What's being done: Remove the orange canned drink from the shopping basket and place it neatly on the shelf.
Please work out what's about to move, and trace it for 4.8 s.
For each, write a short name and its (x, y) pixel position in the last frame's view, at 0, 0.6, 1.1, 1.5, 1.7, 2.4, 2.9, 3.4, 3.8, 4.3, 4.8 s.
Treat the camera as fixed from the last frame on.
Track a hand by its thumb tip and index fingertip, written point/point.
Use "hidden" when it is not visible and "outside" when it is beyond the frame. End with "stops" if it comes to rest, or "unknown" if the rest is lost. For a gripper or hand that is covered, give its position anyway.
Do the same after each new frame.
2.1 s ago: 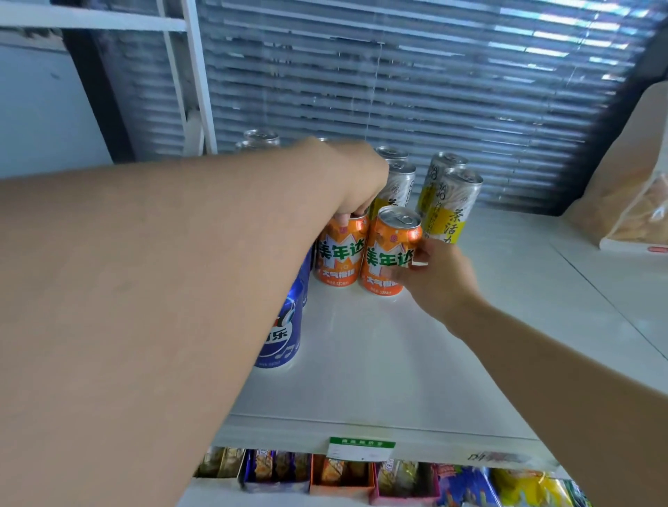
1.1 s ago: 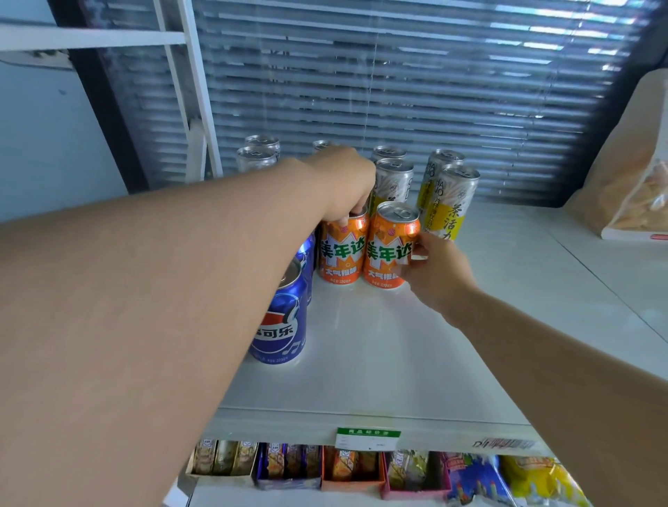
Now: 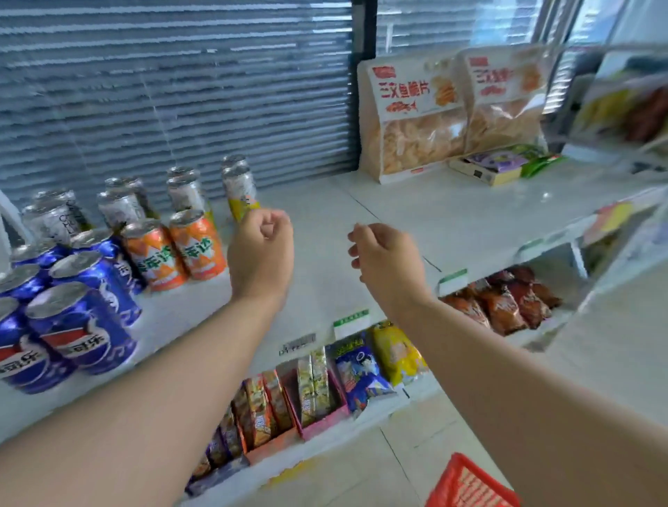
orange Mirinda can: hidden outside outside outside outside outside (516, 464) (265, 322) (166, 305) (183, 298) (214, 280)
orange Mirinda can: hidden outside outside outside outside outside (588, 437) (366, 281) (259, 287) (288, 272) (294, 270)
left hand: (286, 213)/(295, 215) (557, 425)/(561, 443) outside outside outside outside (533, 458)/(475, 405) (286, 306)/(268, 248) (201, 297)/(196, 253) (203, 316)/(205, 262) (233, 290)/(212, 279)
right hand: (361, 226)/(356, 250) outside outside outside outside outside (604, 475)/(593, 462) (378, 285)/(380, 290) (244, 283)/(262, 261) (269, 280)/(280, 255) (272, 277)/(280, 251)

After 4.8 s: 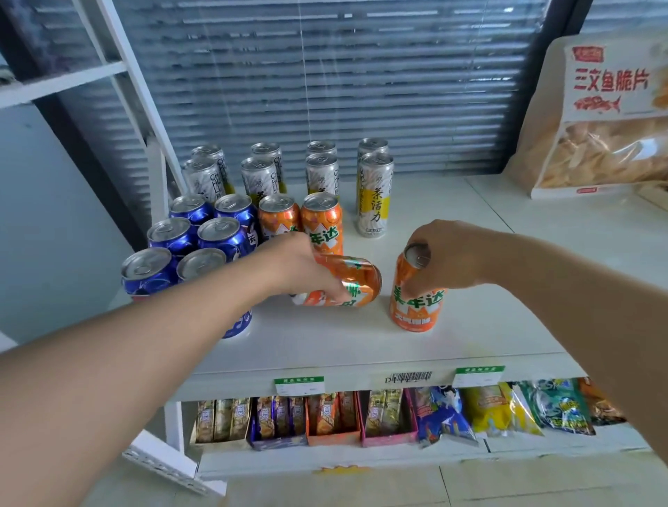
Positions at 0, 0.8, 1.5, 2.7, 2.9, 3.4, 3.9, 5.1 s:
orange Mirinda can: (337, 283) (322, 281) (321, 286) (272, 265) stops
orange Mirinda can: (419, 290) (418, 290) (418, 292) (351, 285) (350, 284) (334, 271) (326, 264) (321, 258)
left hand: (352, 298)/(327, 274) (346, 290)/(331, 265) (326, 274)/(326, 253) (264, 252)/(272, 237) (262, 247)/(269, 236) (268, 253)/(275, 234) (270, 255)/(276, 230) (270, 256)/(281, 216)
right hand: (396, 294)/(406, 262) (397, 297)/(409, 272) (398, 298)/(405, 266) (332, 290)/(346, 262) (331, 288)/(345, 262) (322, 277)/(335, 238) (324, 292)/(340, 260) (321, 281)/(329, 256)

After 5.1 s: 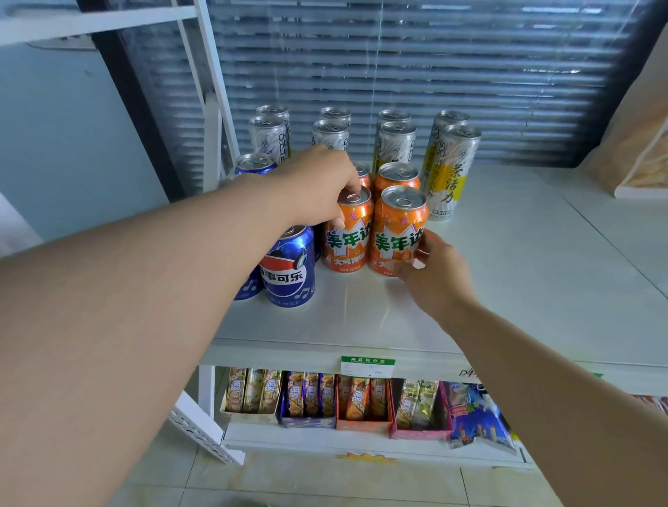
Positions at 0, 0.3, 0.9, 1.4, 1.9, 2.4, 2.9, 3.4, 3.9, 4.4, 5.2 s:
orange Mirinda can: (347, 232) (350, 230) (364, 213) stops
orange Mirinda can: hidden hidden hidden outside outside outside outside outside outside outside (409, 285)
orange Mirinda can: hidden hidden hidden outside outside outside outside outside outside outside (480, 290)
left hand: (345, 224)/(358, 182) (347, 223)/(363, 178) (647, 324)/(647, 312) outside outside outside outside outside outside outside/(661, 416) (442, 304)/(399, 235)
right hand: (393, 258)/(401, 233) (413, 256)/(436, 217) outside outside outside outside outside outside outside outside (465, 295)/(479, 249)

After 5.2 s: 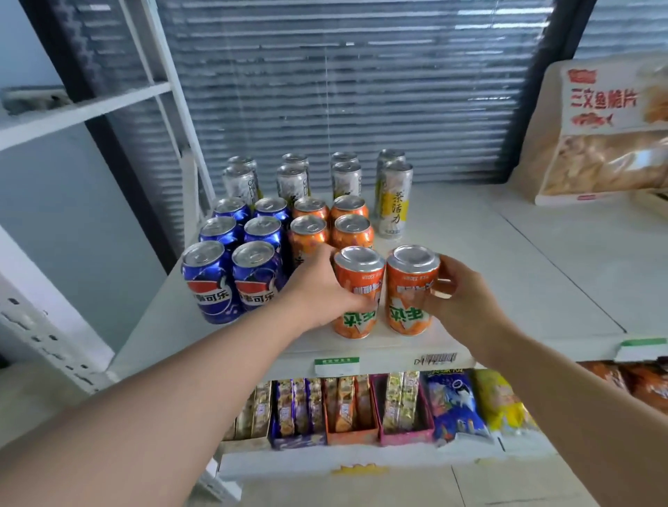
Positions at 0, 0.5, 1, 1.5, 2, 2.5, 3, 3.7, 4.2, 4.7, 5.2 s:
orange Mirinda can: (357, 292) (357, 301) (354, 321) (332, 305) (339, 307) (320, 295) (314, 286) stops
orange Mirinda can: (410, 290) (427, 289) (428, 290) (429, 290) (428, 290) (428, 290) (427, 290) (409, 301) (406, 288) (387, 296) (365, 284)
left hand: (385, 304)/(350, 255) (367, 316)/(358, 273) (351, 353)/(324, 321) (362, 332)/(335, 293) (346, 302)/(353, 250) (326, 285)/(331, 249) (319, 277)/(313, 249) stops
right hand: (404, 296)/(411, 259) (422, 303)/(429, 238) (418, 302)/(429, 242) (414, 300)/(429, 244) (416, 301)/(428, 244) (414, 301)/(429, 245) (413, 301)/(429, 245) (403, 311)/(429, 277) (395, 311)/(401, 286) (377, 328)/(393, 283) (366, 312)/(373, 277)

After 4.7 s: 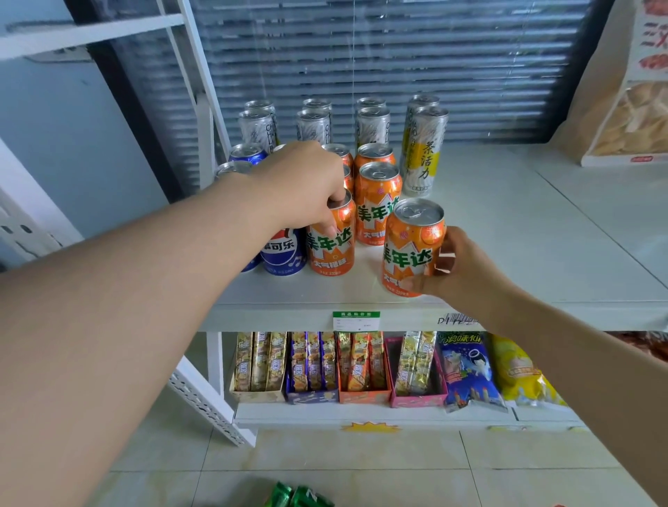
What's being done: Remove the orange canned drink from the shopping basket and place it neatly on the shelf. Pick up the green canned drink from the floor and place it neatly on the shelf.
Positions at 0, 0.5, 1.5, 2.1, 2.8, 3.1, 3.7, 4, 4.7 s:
orange Mirinda can: (413, 248) (389, 235) (381, 231) stops
green 7UP can: (279, 497) (279, 497) (279, 497) (279, 497) (279, 497) (279, 497) (279, 494) (277, 495) (264, 466)
green 7UP can: (311, 499) (311, 499) (311, 499) (311, 499) (311, 499) (311, 499) (311, 506) (310, 506) (302, 484)
left hand: (343, 227)/(332, 203) (343, 225)/(334, 199) (342, 228)/(334, 197) (307, 274)/(307, 275) outside outside outside/(276, 506) outside outside/(265, 492)
right hand: (401, 282)/(419, 237) (389, 266)/(398, 230) (381, 256)/(393, 230) (403, 266)/(392, 283) (316, 493)/(312, 504) (315, 486)/(313, 497) outside/(307, 496) outside outside/(303, 471)

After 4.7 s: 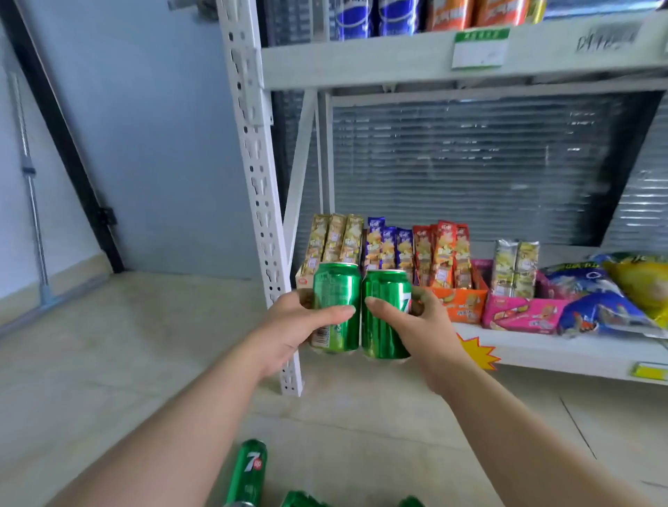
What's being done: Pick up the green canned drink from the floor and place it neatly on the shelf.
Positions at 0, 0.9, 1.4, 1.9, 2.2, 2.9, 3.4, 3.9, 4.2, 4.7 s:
green 7UP can: (336, 307) outside outside outside outside outside outside outside outside (522, 17)
green 7UP can: (386, 314) outside outside outside outside outside outside (589, 10) (566, 32) (567, 25)
left hand: (361, 318)/(343, 302) outside outside outside outside outside outside outside outside outside
right hand: (366, 298)/(390, 289) outside outside outside outside outside outside outside (572, 32)/(590, 18) (563, 19)/outside

